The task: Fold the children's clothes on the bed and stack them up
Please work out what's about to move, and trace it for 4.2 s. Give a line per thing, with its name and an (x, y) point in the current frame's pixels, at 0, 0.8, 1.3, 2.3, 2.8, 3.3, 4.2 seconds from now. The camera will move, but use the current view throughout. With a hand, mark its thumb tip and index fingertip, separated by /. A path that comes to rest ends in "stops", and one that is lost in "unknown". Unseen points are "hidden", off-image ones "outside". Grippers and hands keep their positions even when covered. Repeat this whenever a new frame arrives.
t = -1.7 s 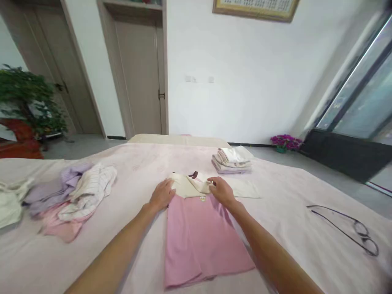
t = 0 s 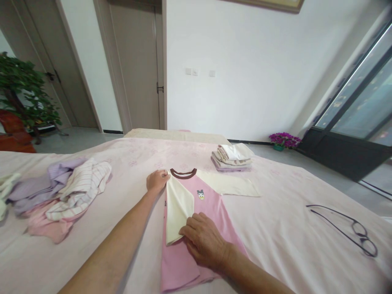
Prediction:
pink child's shirt with cream sleeves: (194, 220) (195, 220) (195, 223) (196, 223) (199, 227) (196, 223) (194, 222)
left hand: (169, 176)/(168, 177) (162, 170)/(160, 167) (168, 226)/(182, 204) (189, 225)/(190, 206) (188, 231)/(189, 209) (178, 244)/(183, 240) (176, 225)/(177, 206)
right hand: (188, 240)/(184, 238) (199, 214)/(193, 208) (196, 220)/(191, 207) (200, 231)/(191, 230) (206, 206)/(202, 203) (197, 210)/(197, 211) (186, 229)/(182, 206)

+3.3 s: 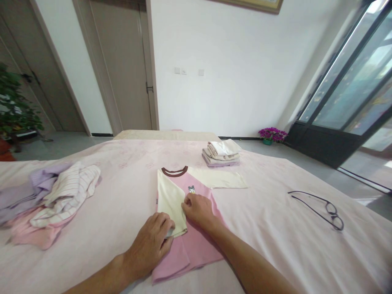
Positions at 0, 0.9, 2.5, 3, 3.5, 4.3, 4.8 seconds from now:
left hand: (169, 236)/(174, 232) (167, 220)/(168, 202) (184, 213)/(188, 203) (185, 181)/(188, 182) (167, 178)/(166, 173) (151, 182)/(145, 173) (190, 197)/(196, 196)
right hand: (187, 204)/(188, 205) (177, 222)/(172, 201) (241, 181)/(242, 179) (192, 185)/(189, 179) (222, 229)/(216, 205) (208, 229)/(201, 223) (220, 274)/(208, 253)

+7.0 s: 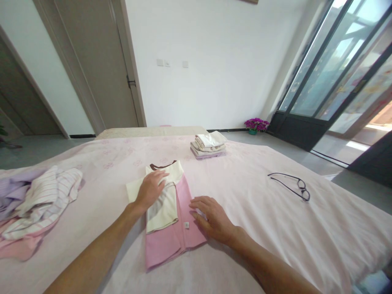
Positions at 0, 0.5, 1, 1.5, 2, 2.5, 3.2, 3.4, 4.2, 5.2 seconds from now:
left hand: (164, 180)/(168, 175) (135, 185)/(129, 185) (147, 174)/(143, 166) (183, 205)/(193, 194) (190, 204)/(197, 196) (188, 220)/(196, 208) (186, 211)/(188, 213) (170, 191)/(171, 188) (169, 195)/(176, 190) (170, 240)/(176, 241)
right hand: (196, 216)/(190, 209) (185, 186)/(182, 177) (182, 173)/(178, 168) (182, 164)/(179, 168) (180, 164)/(180, 167) (181, 165)/(181, 162) (181, 166)/(181, 162) (184, 164)/(183, 160) (189, 197)/(183, 194) (177, 213)/(175, 216)

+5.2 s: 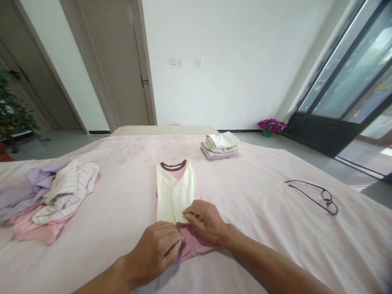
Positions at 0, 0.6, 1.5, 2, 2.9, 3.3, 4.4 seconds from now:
pink child's shirt with cream sleeves: (179, 206) (181, 208) (179, 207) (179, 206) (178, 190) stops
left hand: (180, 243)/(186, 245) (185, 210)/(185, 192) (152, 234)/(161, 235) (157, 232)/(163, 233) (155, 200)/(158, 191) (153, 206)/(165, 200) (157, 209)/(166, 198)
right hand: (188, 215)/(185, 218) (190, 210)/(187, 192) (209, 222)/(198, 223) (205, 223)/(195, 222) (198, 190)/(196, 179) (204, 194)/(194, 190) (197, 191)/(190, 187)

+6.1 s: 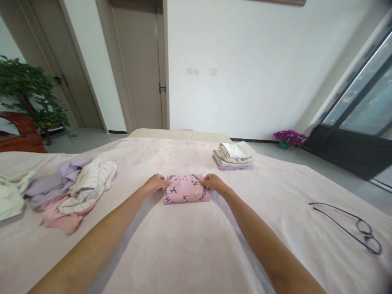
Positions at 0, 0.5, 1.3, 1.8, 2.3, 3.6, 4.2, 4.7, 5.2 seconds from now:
pink child's shirt with cream sleeves: (186, 189) (190, 172) (189, 196) (189, 196) (189, 196) (243, 134) (242, 147) stops
left hand: (172, 181)/(166, 185) (170, 178)/(169, 174) (167, 202)/(171, 202) (167, 209)/(171, 196) (170, 206)/(174, 205) (173, 192)/(176, 191) stops
right hand: (202, 185)/(205, 186) (210, 179)/(208, 175) (210, 203)/(206, 202) (215, 202)/(211, 199) (185, 218)/(183, 187) (250, 134)/(252, 130) (243, 146)/(245, 141) (250, 149)/(256, 145) (230, 149)/(226, 143)

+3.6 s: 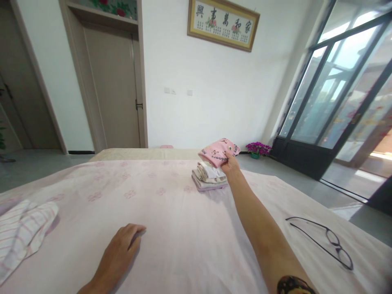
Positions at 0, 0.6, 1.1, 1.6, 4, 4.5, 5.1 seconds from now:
pink child's shirt with cream sleeves: (218, 153) (219, 165) stops
left hand: (140, 236)/(145, 232) (141, 234)/(147, 233) (141, 235)/(147, 233) (140, 235)/(147, 233) outside (49, 276)/(82, 234) (60, 292)/(70, 267)
right hand: (224, 153)/(225, 148) (220, 164)/(221, 159) (226, 168)/(231, 162) (207, 169)/(203, 162) (181, 229)/(179, 220) (184, 226)/(181, 218) (178, 239)/(176, 227)

